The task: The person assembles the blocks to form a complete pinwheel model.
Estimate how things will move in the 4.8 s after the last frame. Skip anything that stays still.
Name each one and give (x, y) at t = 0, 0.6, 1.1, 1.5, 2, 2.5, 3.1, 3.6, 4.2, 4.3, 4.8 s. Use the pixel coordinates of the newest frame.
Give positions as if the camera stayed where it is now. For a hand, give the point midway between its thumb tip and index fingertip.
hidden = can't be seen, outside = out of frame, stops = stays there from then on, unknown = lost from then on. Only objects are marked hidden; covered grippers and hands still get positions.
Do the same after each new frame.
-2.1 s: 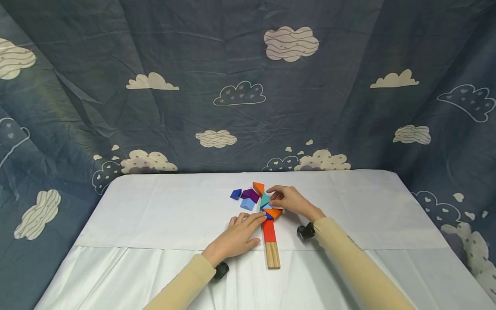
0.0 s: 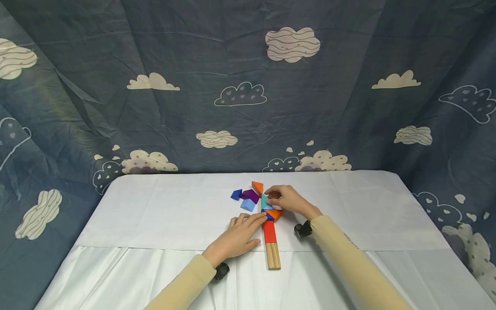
left hand: (271, 228) (271, 228) (271, 228) (271, 228) (271, 228) (271, 228) (272, 227) (267, 221) (256, 205) (257, 205) (251, 200)
right hand: (273, 198) (276, 202) (272, 199) (272, 199) (272, 199) (273, 199) (281, 194) (284, 200) (275, 212) stops

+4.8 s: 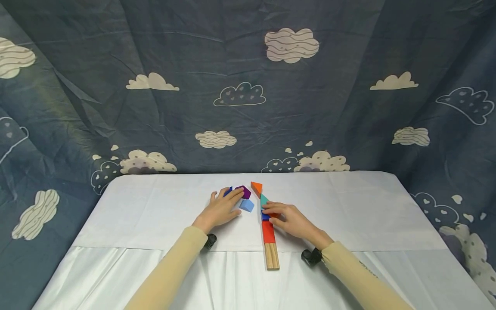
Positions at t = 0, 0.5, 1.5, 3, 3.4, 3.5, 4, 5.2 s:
left hand: (250, 201) (254, 197) (252, 193) (257, 204) (258, 203) (259, 203) (260, 212) (259, 199)

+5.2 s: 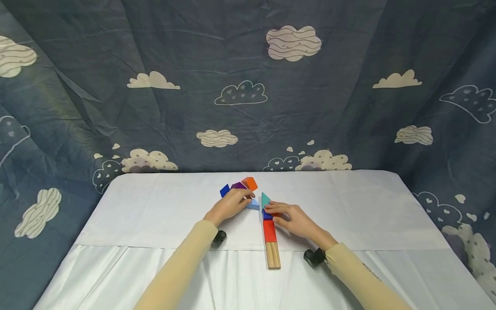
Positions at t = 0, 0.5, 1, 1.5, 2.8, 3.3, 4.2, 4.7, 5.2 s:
left hand: (260, 198) (257, 208) (260, 211) (261, 212) unknown

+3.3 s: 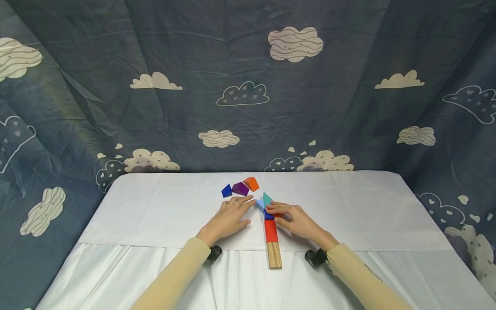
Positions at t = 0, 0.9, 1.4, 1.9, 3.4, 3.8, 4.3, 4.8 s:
purple triangular block: (240, 188) (241, 189) (241, 190) (242, 191) (245, 216) stops
left hand: (260, 210) (248, 186) (249, 188) (249, 189) (254, 209) stops

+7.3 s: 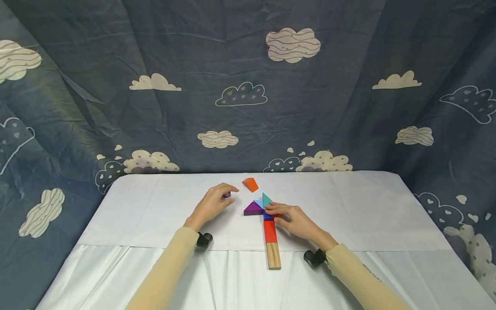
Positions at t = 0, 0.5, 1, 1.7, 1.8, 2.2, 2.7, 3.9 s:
left hand: (243, 195) (240, 195) (257, 213) (256, 208) (252, 204) (239, 192) (238, 192) (237, 196)

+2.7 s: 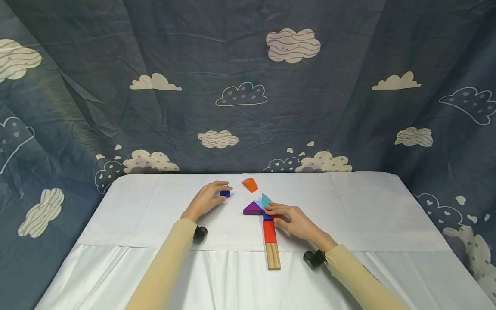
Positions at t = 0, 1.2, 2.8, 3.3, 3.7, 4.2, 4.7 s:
dark blue triangular block: (225, 193) (229, 199) (233, 209) (234, 213) (236, 216) (245, 217) (251, 217)
left hand: (237, 192) (237, 196) (240, 206) (241, 210) (244, 214) (252, 215) (260, 218)

